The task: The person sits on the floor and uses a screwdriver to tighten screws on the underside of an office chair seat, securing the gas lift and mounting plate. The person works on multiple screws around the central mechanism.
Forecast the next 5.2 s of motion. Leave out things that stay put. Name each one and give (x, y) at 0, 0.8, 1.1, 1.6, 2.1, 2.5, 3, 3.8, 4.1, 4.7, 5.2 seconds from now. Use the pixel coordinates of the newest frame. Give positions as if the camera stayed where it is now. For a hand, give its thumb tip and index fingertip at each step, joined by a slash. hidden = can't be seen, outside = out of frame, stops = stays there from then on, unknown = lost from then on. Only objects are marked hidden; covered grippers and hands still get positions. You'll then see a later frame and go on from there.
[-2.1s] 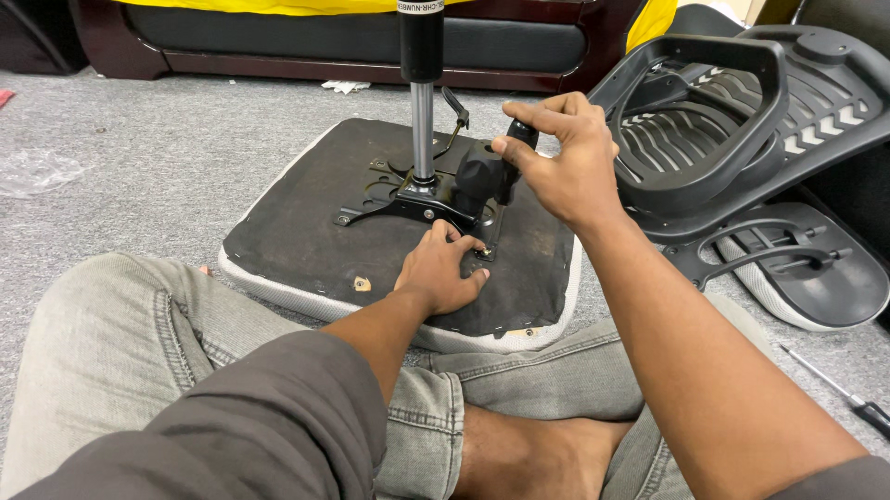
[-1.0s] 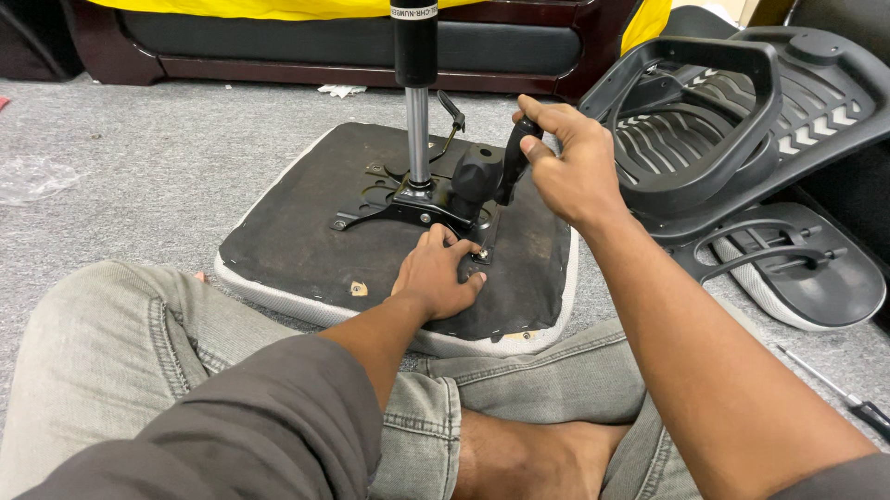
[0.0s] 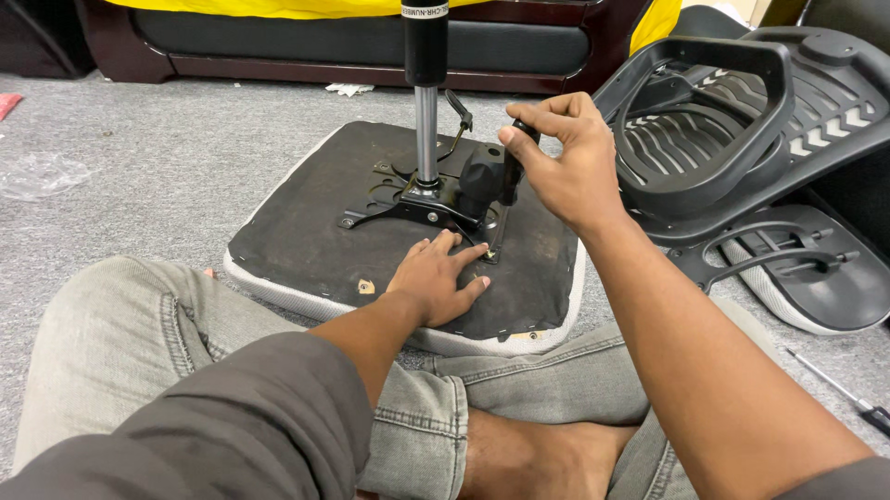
right hand: (512, 141)/(514, 110) (523, 135)/(518, 106) (532, 137)/(526, 101) (520, 140)/(516, 103) (514, 139)/(512, 107) (517, 142)/(511, 108) (513, 148)/(513, 113) (515, 141)/(518, 103) (508, 150)/(515, 111) (515, 144)/(516, 100) (509, 151)/(514, 107)

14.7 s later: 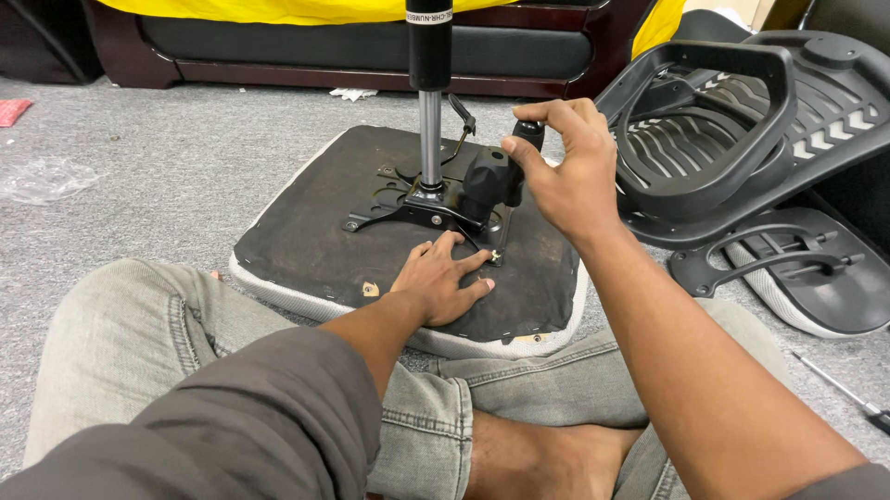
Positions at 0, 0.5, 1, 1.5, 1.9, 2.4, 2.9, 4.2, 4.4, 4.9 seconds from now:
black-handled screwdriver: (516, 175) (519, 178) (535, 181) (583, 194) (554, 236) stops
small metal screw: (495, 257) (495, 257) (495, 257) (495, 257) (495, 257) (495, 257) (495, 257) (519, 249) (526, 252) (609, 233)
left hand: (491, 284)/(486, 255) (492, 284)/(488, 255) (494, 282)/(493, 253) (495, 279)/(495, 253) (494, 279)/(495, 252) (495, 279)/(494, 252) (495, 280)/(494, 251) (495, 280)/(492, 245) (497, 270)/(492, 252) (558, 248)/(553, 239)
right hand: (511, 147)/(522, 116) (519, 148)/(523, 115) (529, 161)/(547, 122) (592, 178)/(634, 174) (553, 259)/(583, 254) (538, 262)/(569, 250) (526, 270)/(510, 243) (513, 255)/(514, 248) (516, 255)/(521, 250) (586, 235)/(594, 229)

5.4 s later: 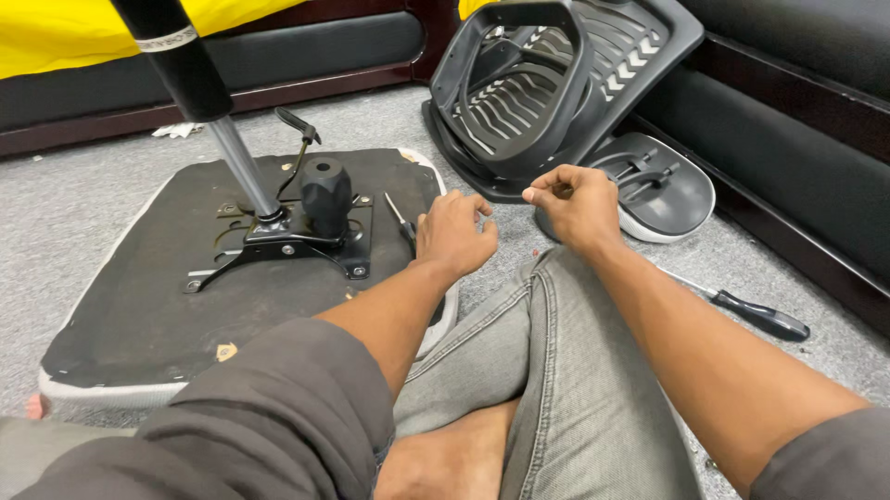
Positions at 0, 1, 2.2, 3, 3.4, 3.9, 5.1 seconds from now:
black-handled screwdriver: (409, 231) (409, 231) (409, 231) (416, 232) (428, 230) (432, 229) (385, 205)
left hand: (488, 227)/(486, 218) (521, 246)/(524, 235) (397, 276)/(350, 241) (448, 308)/(356, 253) (458, 314)/(367, 253) (421, 353)/(349, 268) (235, 296)/(213, 269)
right hand: (528, 194)/(536, 189) (612, 290)/(618, 287) (513, 223)/(526, 217) (420, 259)/(438, 238) (433, 249)/(451, 231) (435, 247)/(451, 232) (396, 218)/(406, 217)

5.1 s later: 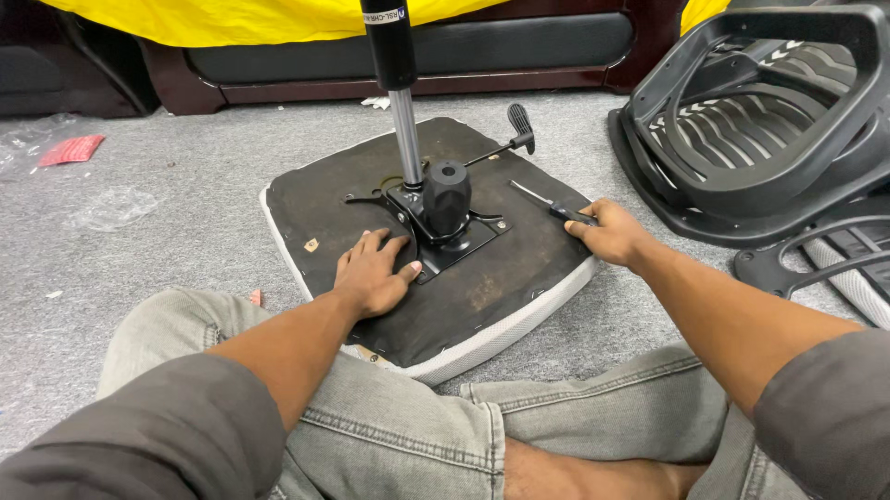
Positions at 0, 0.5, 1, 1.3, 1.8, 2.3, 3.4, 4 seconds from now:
black-handled screwdriver: (559, 211) (552, 209) (550, 202) (550, 211) (572, 239) (586, 287) (575, 261) (557, 202)
office chair seat with gas lift and mounting plate: (431, 239) (430, 239) (433, 237) (435, 241) (454, 247) (466, 266) (473, 255) (473, 255)
left hand: (417, 267)/(403, 240) (412, 265)/(406, 240) (415, 267)/(307, 259) (411, 271)/(304, 255) (412, 274)/(325, 239) (412, 289)/(339, 250) (492, 273)/(497, 264) (512, 297)/(525, 249)
right hand: (569, 227)/(579, 227) (560, 231)/(572, 220) (557, 225)/(564, 217) (561, 231)/(569, 223) (584, 265)/(596, 254) (594, 315)/(607, 301) (580, 270)/(600, 248) (544, 191)/(572, 146)

